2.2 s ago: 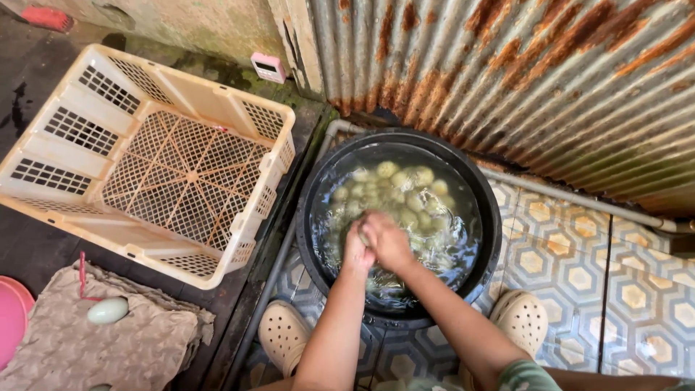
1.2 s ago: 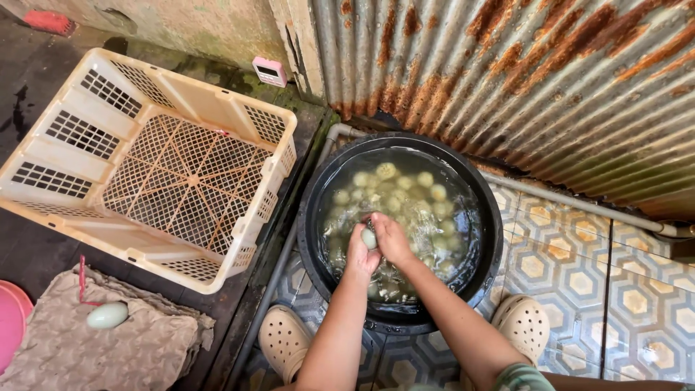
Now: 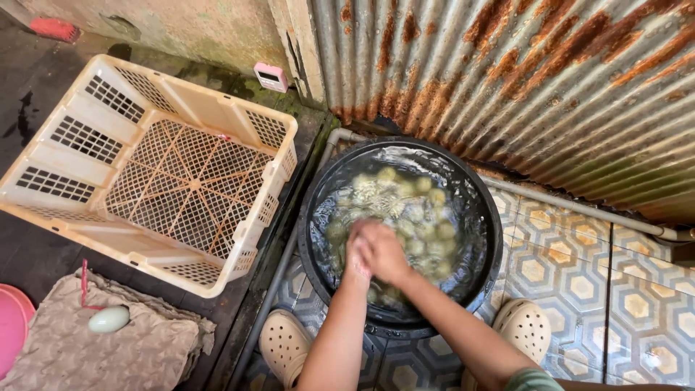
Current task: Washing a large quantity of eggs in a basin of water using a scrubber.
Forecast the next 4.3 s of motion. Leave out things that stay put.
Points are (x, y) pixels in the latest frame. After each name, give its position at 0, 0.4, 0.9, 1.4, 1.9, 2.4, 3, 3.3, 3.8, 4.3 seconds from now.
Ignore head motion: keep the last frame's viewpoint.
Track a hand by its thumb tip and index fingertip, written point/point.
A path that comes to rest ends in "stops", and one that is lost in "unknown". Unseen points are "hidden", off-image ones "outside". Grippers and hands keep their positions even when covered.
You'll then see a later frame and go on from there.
dark wire scrubber: hidden hidden hidden (367, 221) (396, 219) (397, 219) (398, 219) (401, 218) (405, 216) (410, 214)
right hand: (360, 235)/(356, 228) (362, 229)/(363, 222) (362, 237)/(360, 227) (365, 228)/(363, 227) (383, 218)/(387, 215) (362, 233)/(357, 229) (390, 223)/(395, 216) (362, 233)/(358, 226) (361, 235)/(360, 227) (403, 208)/(404, 208)

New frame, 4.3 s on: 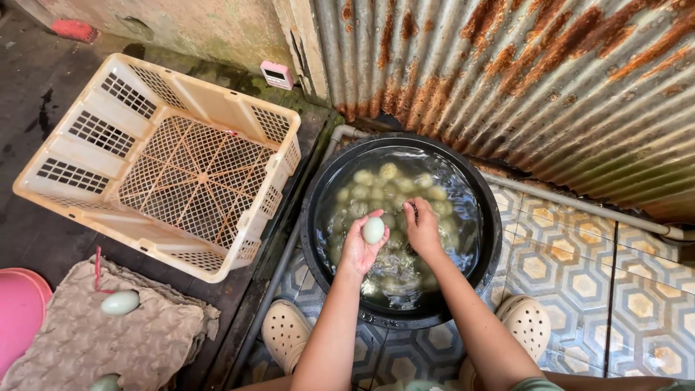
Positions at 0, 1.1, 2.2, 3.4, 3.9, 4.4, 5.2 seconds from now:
pale blue-green egg: (374, 229) (380, 225) (131, 287) (102, 285) stops
dark wire scrubber: (414, 210) (407, 217) (250, 227) hidden (374, 219) hidden hidden
left hand: (362, 214)/(378, 211) (374, 233)/(374, 210) (132, 290)/(124, 274) (377, 237)/(368, 224) (366, 223)/(378, 219) stops
right hand: (406, 203)/(408, 204) (398, 211)/(399, 207) (242, 235)/(242, 222) (410, 231)/(418, 215) (372, 218)/(367, 216) (365, 226)/(359, 223) (365, 229)/(363, 225)

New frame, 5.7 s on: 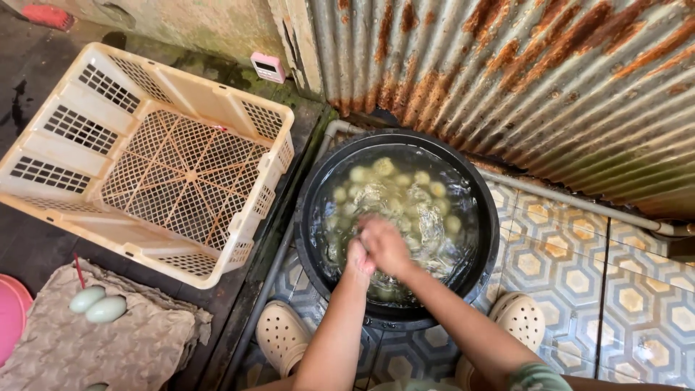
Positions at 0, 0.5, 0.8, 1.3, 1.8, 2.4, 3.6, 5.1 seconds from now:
dark wire scrubber: hidden hidden hidden (370, 227) (403, 217) (368, 230) (365, 225) hidden
right hand: (366, 230)/(360, 226) (373, 229)/(374, 222) (364, 234)/(357, 230) (369, 228)/(362, 225) (391, 217)/(396, 212) (367, 232)/(361, 228) (372, 231)/(366, 232) (365, 234)/(360, 230)

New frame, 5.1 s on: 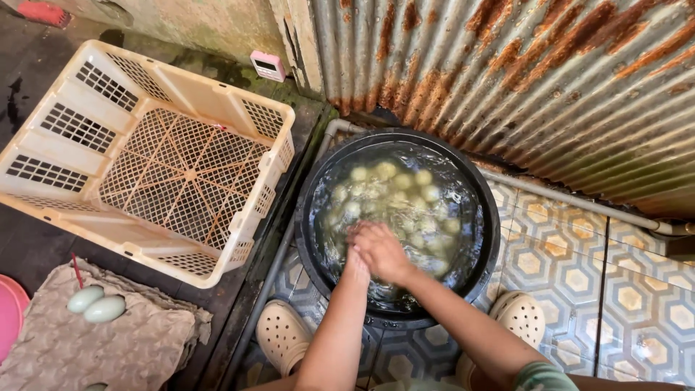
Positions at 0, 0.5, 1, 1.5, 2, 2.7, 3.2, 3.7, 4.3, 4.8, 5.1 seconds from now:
dark wire scrubber: hidden (394, 216) hidden hidden hidden hidden hidden hidden hidden (362, 224) hidden
right hand: (363, 231)/(357, 227) (386, 218)/(390, 210) (369, 226)/(362, 224) (366, 225)/(370, 222) (363, 232)/(361, 225) (365, 219)/(358, 218) (361, 235)/(357, 228) (381, 216)/(386, 207) (356, 235)/(351, 230) (357, 232)/(353, 232) (374, 219)/(380, 215)

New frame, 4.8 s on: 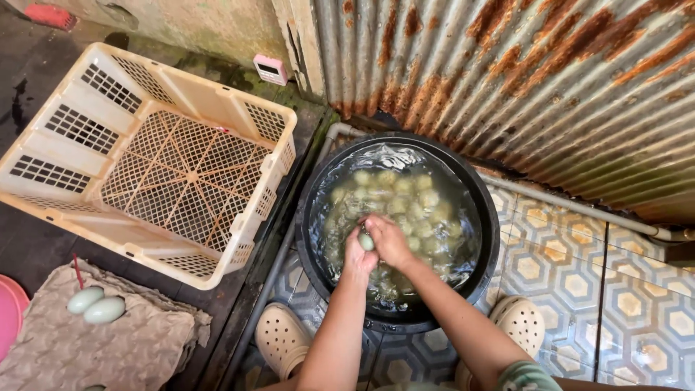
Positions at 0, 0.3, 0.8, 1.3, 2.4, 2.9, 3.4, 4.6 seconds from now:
dark wire scrubber: (364, 224) hidden hidden hidden hidden hidden hidden (404, 221)
left hand: (359, 222)/(369, 220) (359, 224)/(365, 222) (363, 220)/(374, 218) (362, 225)/(367, 216) (357, 222)/(369, 214) (362, 221)/(369, 220) (364, 218)/(376, 214) (349, 210)/(369, 211)
right hand: (359, 231)/(355, 231) (376, 219)/(381, 215) (363, 233)/(358, 227) (361, 233)/(353, 230) (353, 231)/(345, 226) (380, 216)/(382, 213) (364, 227)/(359, 222) (397, 219)/(403, 212)

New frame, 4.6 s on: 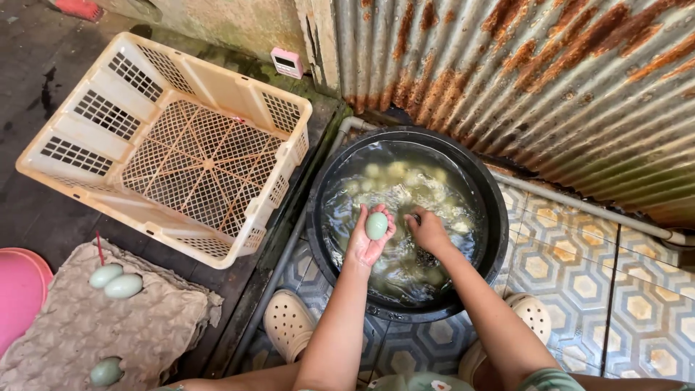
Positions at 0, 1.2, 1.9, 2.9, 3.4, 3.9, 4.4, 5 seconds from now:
pale blue-green egg: (377, 225) (363, 203) hidden (265, 181) stops
dark wire scrubber: (415, 218) (393, 199) (304, 184) hidden hidden (370, 217) (380, 216) (391, 215)
left hand: (361, 204)/(381, 206) (353, 186)/(366, 182) (284, 198)/(281, 188) (364, 212)/(353, 198) (363, 216)/(383, 213) (368, 214)/(381, 212) stops
right hand: (408, 216)/(414, 209) (379, 195)/(382, 189) (296, 190)/(300, 180) (409, 217)/(416, 209) (369, 237)/(362, 225) (374, 215)/(366, 213) (377, 216)/(369, 215) (384, 219)/(387, 213)

